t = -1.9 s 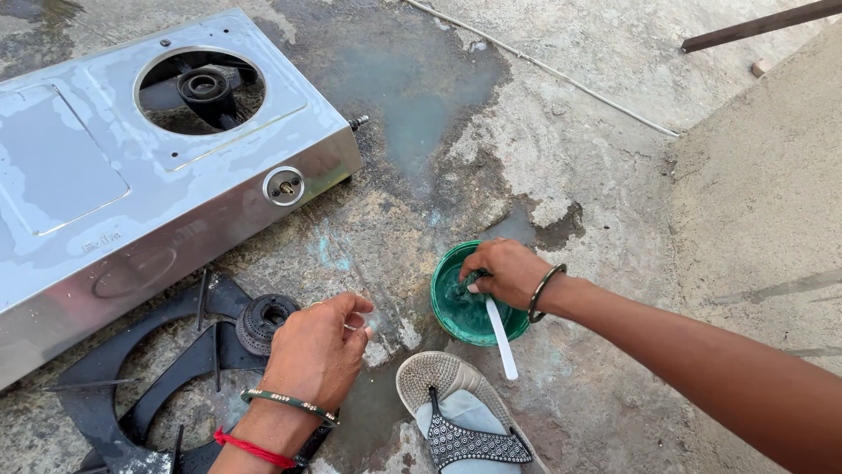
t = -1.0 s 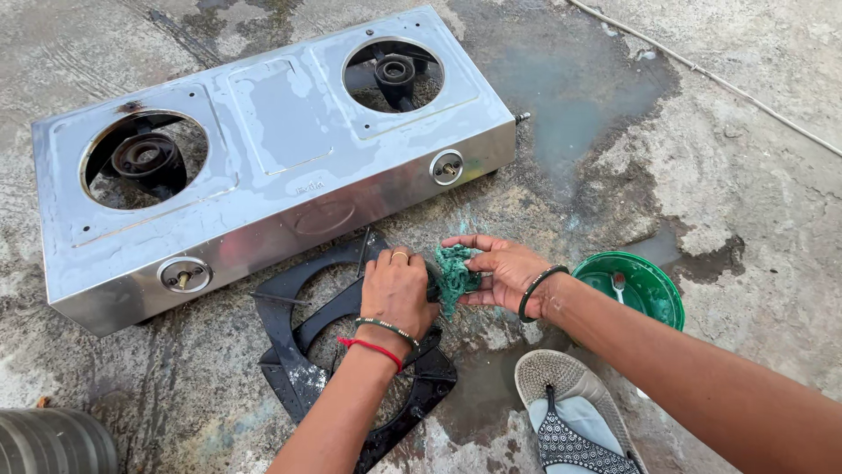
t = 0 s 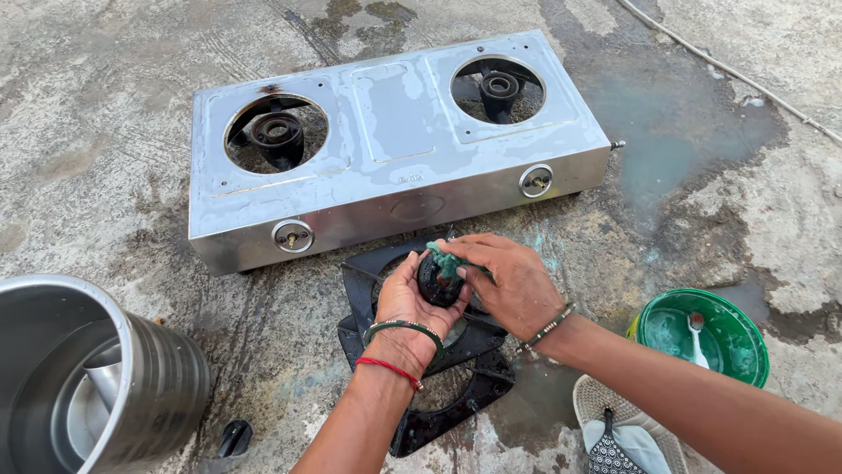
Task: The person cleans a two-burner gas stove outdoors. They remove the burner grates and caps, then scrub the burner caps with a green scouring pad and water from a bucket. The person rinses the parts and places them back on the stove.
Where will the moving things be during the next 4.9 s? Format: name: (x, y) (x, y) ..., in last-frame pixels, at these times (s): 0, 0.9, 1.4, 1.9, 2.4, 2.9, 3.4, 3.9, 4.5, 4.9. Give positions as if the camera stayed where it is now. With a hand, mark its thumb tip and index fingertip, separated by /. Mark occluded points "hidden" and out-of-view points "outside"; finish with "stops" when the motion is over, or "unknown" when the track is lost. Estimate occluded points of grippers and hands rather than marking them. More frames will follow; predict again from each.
green scouring pad: (445, 263) (436, 274) (428, 263) (426, 279) (457, 279) (436, 281) (447, 274) (484, 240) (431, 291) (429, 253)
black round burner cap: (438, 280) (435, 266) (445, 281) (439, 291) (432, 277) (437, 267) (429, 259) (463, 280) (419, 276) (439, 281)
left hand: (410, 257)/(434, 252) (400, 245)/(443, 236) (376, 239)/(446, 239) (371, 246)/(443, 244) (401, 256)/(423, 244) (407, 259)/(431, 250) (404, 254)/(412, 238) (433, 257)/(446, 250) (404, 238)/(434, 244) (398, 241)/(430, 236)
right hand: (466, 272)/(442, 244) (457, 303)/(438, 290) (454, 277)/(430, 260) (434, 296)/(433, 283) (461, 283)/(452, 251) (455, 308)/(430, 281) (457, 290)/(459, 272) (492, 238)/(481, 227) (460, 305)/(446, 297) (434, 253)/(431, 240)

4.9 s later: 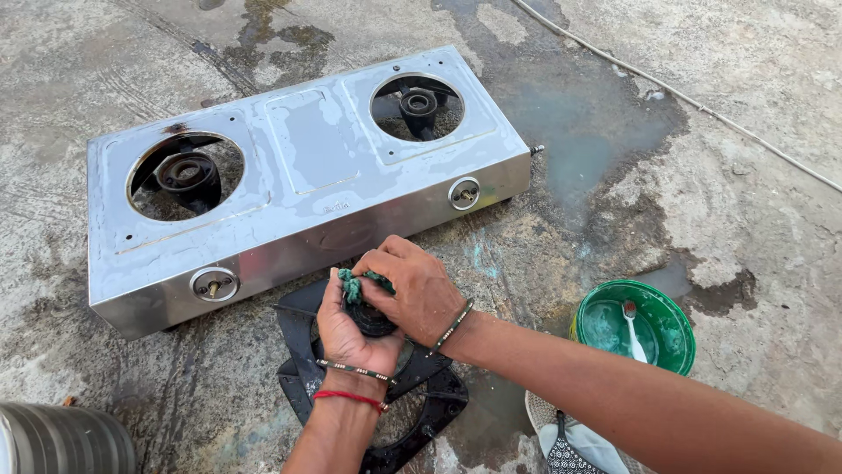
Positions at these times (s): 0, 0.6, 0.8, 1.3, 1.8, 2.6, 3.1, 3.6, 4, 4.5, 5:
green scouring pad: (358, 283) (377, 304) (360, 315) (390, 303) (381, 287) (377, 286) (364, 297) (361, 299) (357, 296) (359, 330) (419, 250)
black round burner cap: (372, 311) (371, 320) (366, 324) (380, 319) (381, 317) (366, 313) (362, 316) (362, 319) (367, 322) (351, 311) (395, 294)
left hand: (329, 272)/(363, 262) (316, 284)/(370, 267) (315, 284)/(373, 270) (322, 284)/(383, 267) (308, 285)/(380, 270) (288, 277)/(372, 262) (283, 276)/(371, 262) (282, 279)/(371, 261) (288, 273)/(375, 267) (282, 275)/(371, 263) (366, 267)/(384, 282)
right hand: (362, 283)/(358, 270) (396, 324)/(371, 289) (390, 338)/(353, 302) (398, 315)/(395, 293) (375, 299)/(378, 264) (388, 295)/(365, 266) (361, 309)/(360, 285) (348, 315)/(349, 297) (353, 308)/(349, 291) (356, 346)/(346, 327) (420, 254)/(408, 235)

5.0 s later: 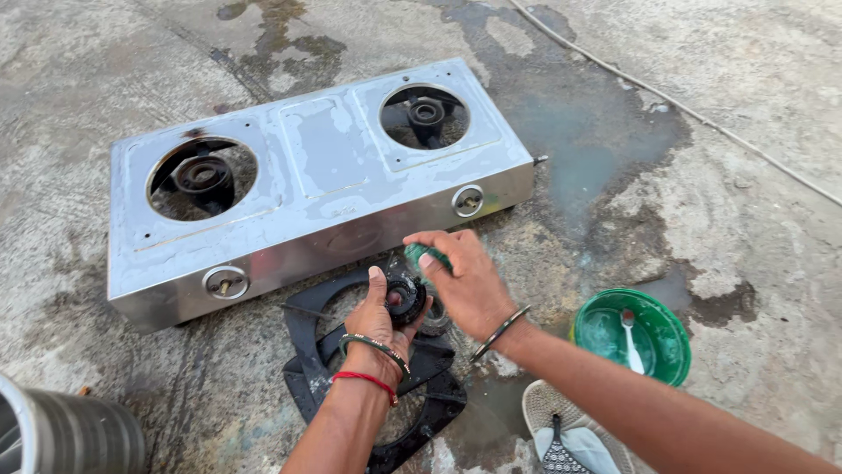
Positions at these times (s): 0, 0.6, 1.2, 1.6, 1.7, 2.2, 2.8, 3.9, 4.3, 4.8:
green scouring pad: (425, 257) (404, 279) (418, 311) (373, 349) (372, 363) (376, 305) (365, 307) (437, 304) (422, 313) (399, 328)
black round burner cap: (400, 299) (395, 289) (424, 331) (406, 328) (401, 327) (376, 323) hidden (399, 312) (387, 353) (404, 353)
left hand: (373, 271)/(390, 286) (418, 279)/(425, 276) (437, 335)/(430, 334) (425, 344)/(420, 337) (426, 350)/(417, 342) (395, 318)/(385, 310) (384, 312)/(381, 306) (366, 324)/(380, 301) (353, 342)/(383, 309) (326, 339)/(397, 297)
right hand: (426, 260)/(414, 242) (409, 276)/(397, 273) (423, 303)/(404, 294) (384, 345)/(360, 342) (376, 357)/(362, 362) (397, 313)/(372, 290) (373, 301)/(361, 299) (442, 289)/(423, 284) (411, 374)/(377, 335) (413, 345)/(390, 308)

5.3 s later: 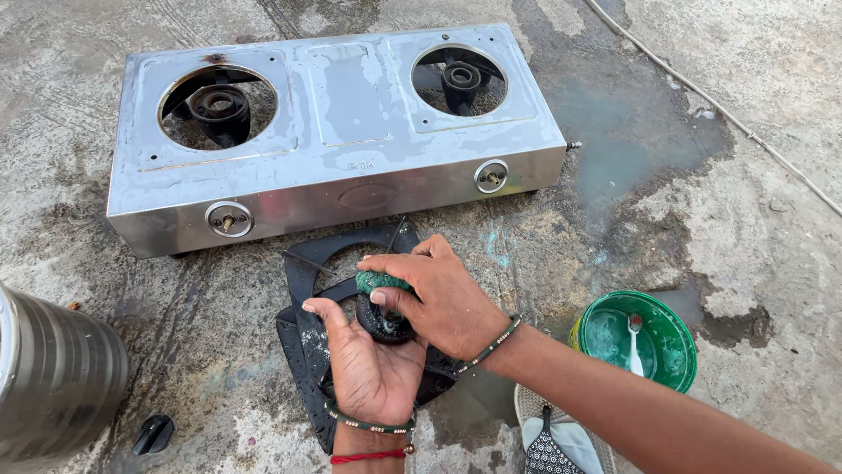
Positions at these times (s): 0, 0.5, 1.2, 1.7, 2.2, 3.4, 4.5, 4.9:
green scouring pad: (380, 282) (386, 282) (372, 313) (455, 283) (473, 340) (430, 315) (421, 310) (423, 340)
black round burner cap: (387, 316) (393, 315) (385, 341) (385, 315) (429, 327) (409, 336) (435, 337) (404, 336)
left hand: (308, 306)/(382, 273) (299, 303)/(385, 261) (296, 309)/(381, 269) (355, 297)/(371, 281) (405, 307)/(414, 294) (430, 319)/(406, 318) (390, 322)/(423, 304) (366, 321)/(399, 293)
right hand: (384, 306)/(370, 270) (388, 289)/(371, 265) (395, 332)/(362, 310) (462, 266)/(441, 264) (479, 354)/(472, 333) (446, 307)/(430, 302) (450, 322)/(413, 295) (437, 371)/(424, 338)

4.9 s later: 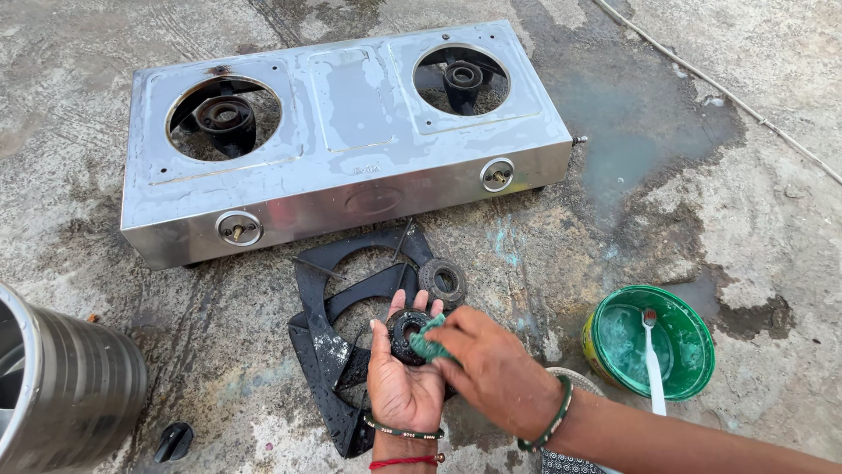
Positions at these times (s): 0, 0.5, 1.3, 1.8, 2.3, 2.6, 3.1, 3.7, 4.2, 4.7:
green scouring pad: (430, 340) (428, 313) (433, 296) (442, 295) (431, 302) (439, 293) (443, 359) (418, 317) (441, 293) (448, 346)
black round burner cap: (410, 336) (429, 337) (427, 330) (424, 320) (426, 325) (430, 324) (413, 326) (418, 330) (431, 317) (424, 324)
left hand: (372, 322)/(404, 293) (374, 314)/(419, 294) (351, 302)/(421, 287) (387, 296)/(410, 298) (387, 310)/(407, 285) (384, 311)/(422, 281) (364, 304)/(407, 278) (355, 303)/(414, 272) (350, 305)/(420, 269) (370, 300)/(420, 275)
right hand: (444, 371)/(431, 338) (439, 328)/(416, 298) (423, 307)/(413, 283) (433, 299)/(422, 263) (421, 318)/(421, 285) (446, 319)/(425, 293) (435, 375)/(420, 350) (417, 328)/(406, 312) (439, 303)/(433, 282) (439, 360)/(434, 340)

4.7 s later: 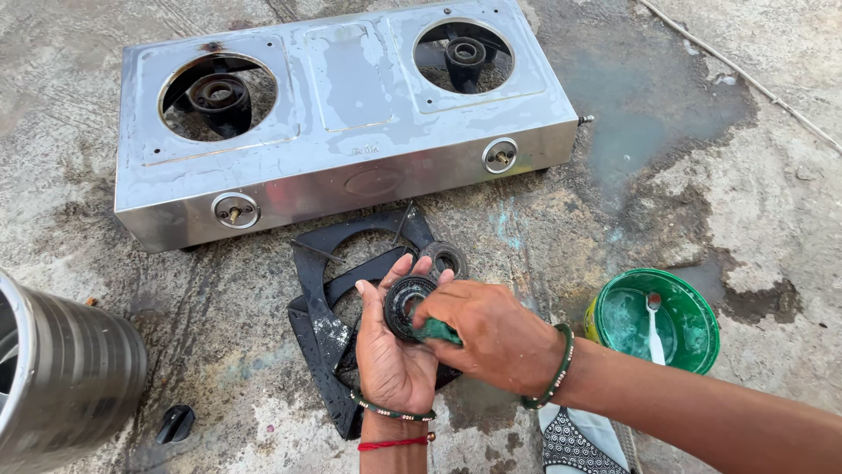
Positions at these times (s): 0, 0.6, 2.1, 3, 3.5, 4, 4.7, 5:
green scouring pad: (437, 330) (438, 304) (479, 243) (487, 243) (508, 256) (489, 249) (489, 256) (491, 284)
black round burner cap: (413, 308) (412, 310) (447, 280) (455, 281) (462, 276) (460, 277) (459, 284) (451, 281)
left hand: (357, 285)/(408, 259) (350, 287)/(404, 259) (458, 305)/(441, 269) (453, 310)/(450, 268) (474, 293)/(463, 266) (448, 276)/(452, 276) (476, 297)/(429, 248) (474, 290)/(430, 245)
right hand: (427, 344)/(423, 325) (440, 321)/(429, 299) (459, 252)/(454, 233) (462, 253)/(463, 244) (496, 232)/(481, 234) (462, 251)/(456, 245) (463, 263)/(461, 255) (463, 287)/(456, 269)

